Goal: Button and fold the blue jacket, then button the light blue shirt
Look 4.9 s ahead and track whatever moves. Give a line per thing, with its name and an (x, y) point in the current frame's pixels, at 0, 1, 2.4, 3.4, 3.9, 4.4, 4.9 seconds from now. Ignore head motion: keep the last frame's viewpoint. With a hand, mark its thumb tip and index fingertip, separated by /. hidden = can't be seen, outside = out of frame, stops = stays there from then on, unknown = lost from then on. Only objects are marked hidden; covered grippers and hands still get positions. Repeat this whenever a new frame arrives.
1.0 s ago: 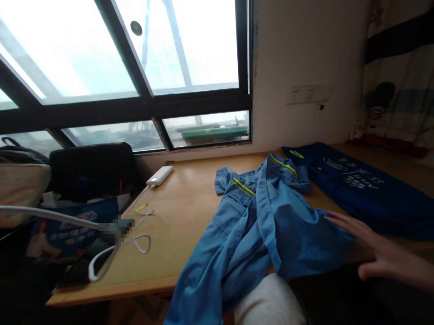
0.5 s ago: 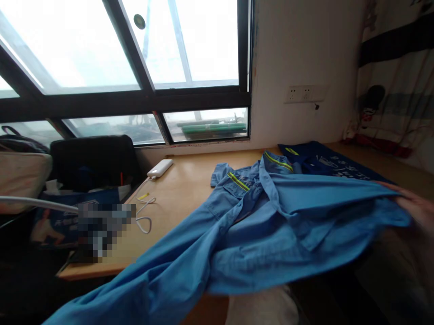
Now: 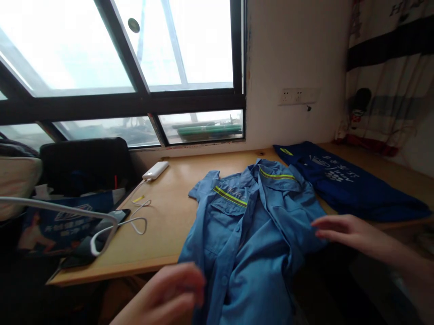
light blue shirt with yellow stripe: (252, 230) (240, 217) (238, 213) stops
right hand: (320, 235)/(308, 226) (258, 217)/(258, 223) (238, 189)/(240, 185) unknown

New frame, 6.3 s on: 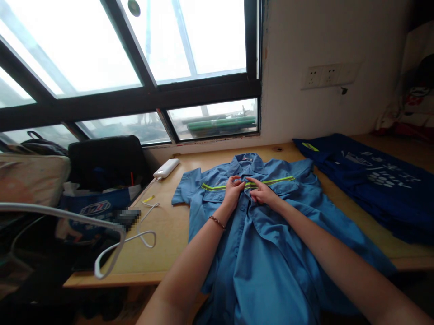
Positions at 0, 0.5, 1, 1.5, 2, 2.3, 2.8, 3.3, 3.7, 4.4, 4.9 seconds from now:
left hand: (247, 183)/(241, 178) (240, 178)/(238, 173) (242, 186)/(245, 172) (244, 199)/(245, 194) (248, 192)/(246, 193) (245, 193)/(245, 193) (246, 193)/(245, 193) (246, 193)/(245, 193) (249, 192)/(249, 195) (248, 192)/(243, 190) (248, 193)/(242, 188)
right hand: (251, 193)/(247, 179) (245, 207)/(247, 201) (253, 202)/(253, 200) (256, 190)/(254, 185) (255, 191)/(249, 189) (253, 196)/(252, 193) (256, 190)/(250, 190) (256, 190)/(250, 190) (250, 194)/(250, 194) (248, 195)/(250, 190) (249, 196)/(247, 189)

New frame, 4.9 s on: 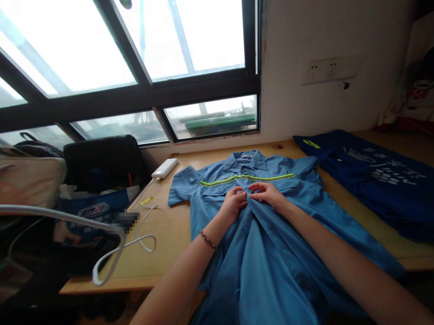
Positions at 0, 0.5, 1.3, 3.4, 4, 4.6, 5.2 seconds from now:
light blue shirt with yellow stripe: (256, 222) (255, 224) (253, 205) (262, 208) stops
left hand: (248, 194)/(242, 188) (249, 201)/(237, 188) (242, 176)/(236, 169) (257, 196)/(255, 195) (256, 194)/(258, 197) (254, 194)/(249, 192) (254, 195)/(250, 190)
right hand: (250, 197)/(248, 189) (258, 195)/(255, 186) (255, 185)/(253, 185) unknown

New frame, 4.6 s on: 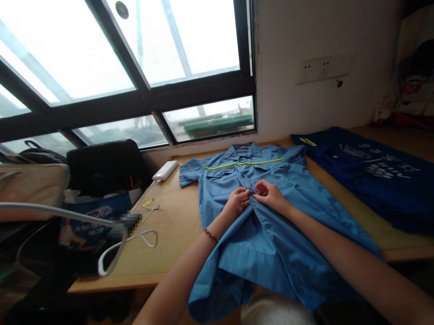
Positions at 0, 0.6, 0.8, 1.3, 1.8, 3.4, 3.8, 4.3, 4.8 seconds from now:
light blue shirt with yellow stripe: (256, 208) (257, 206) (257, 206) (257, 206) (257, 208) (257, 194) stops
left hand: (251, 192)/(246, 190) (250, 193)/(247, 189) (250, 193)/(246, 188) (250, 194)/(245, 188) (248, 199)/(241, 194) (231, 196)/(229, 196) (244, 211)/(242, 208) (250, 204)/(247, 204) (251, 199)/(249, 194)
right hand: (253, 196)/(256, 190) (254, 196)/(250, 184) (253, 195)/(249, 187) (254, 195)/(247, 187) (255, 197)/(254, 186) unknown

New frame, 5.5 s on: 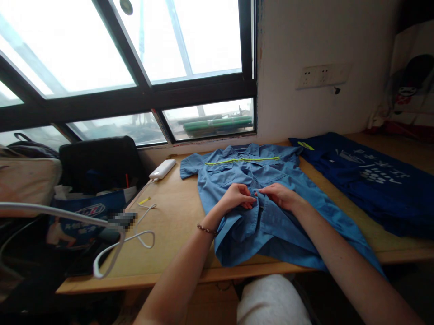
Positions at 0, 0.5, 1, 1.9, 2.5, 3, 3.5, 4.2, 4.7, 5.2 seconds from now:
light blue shirt with yellow stripe: (257, 194) (257, 195) (256, 194) (258, 193) (258, 193) (257, 193) (252, 183) (255, 186) stops
left hand: (258, 201)/(250, 198) (258, 204)/(252, 202) (257, 201)/(254, 200) (256, 187)/(252, 187) (257, 189)/(250, 184) (254, 203)/(253, 192) (235, 199)/(237, 186) (252, 210)/(258, 208) (256, 217)/(253, 213) (255, 196)/(254, 196)
right hand: (259, 192)/(258, 195) (256, 199)/(256, 199) (256, 199)/(257, 198) (261, 195)/(258, 184) (260, 195)/(255, 184) (258, 199)/(255, 185) (258, 180)/(258, 174) (267, 224)/(267, 215) (272, 217)/(267, 218) unknown

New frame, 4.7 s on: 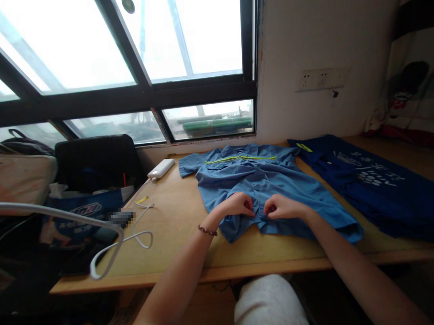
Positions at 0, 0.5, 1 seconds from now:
left hand: (255, 217)/(252, 213) (254, 197)/(253, 196) (258, 197)/(256, 196)

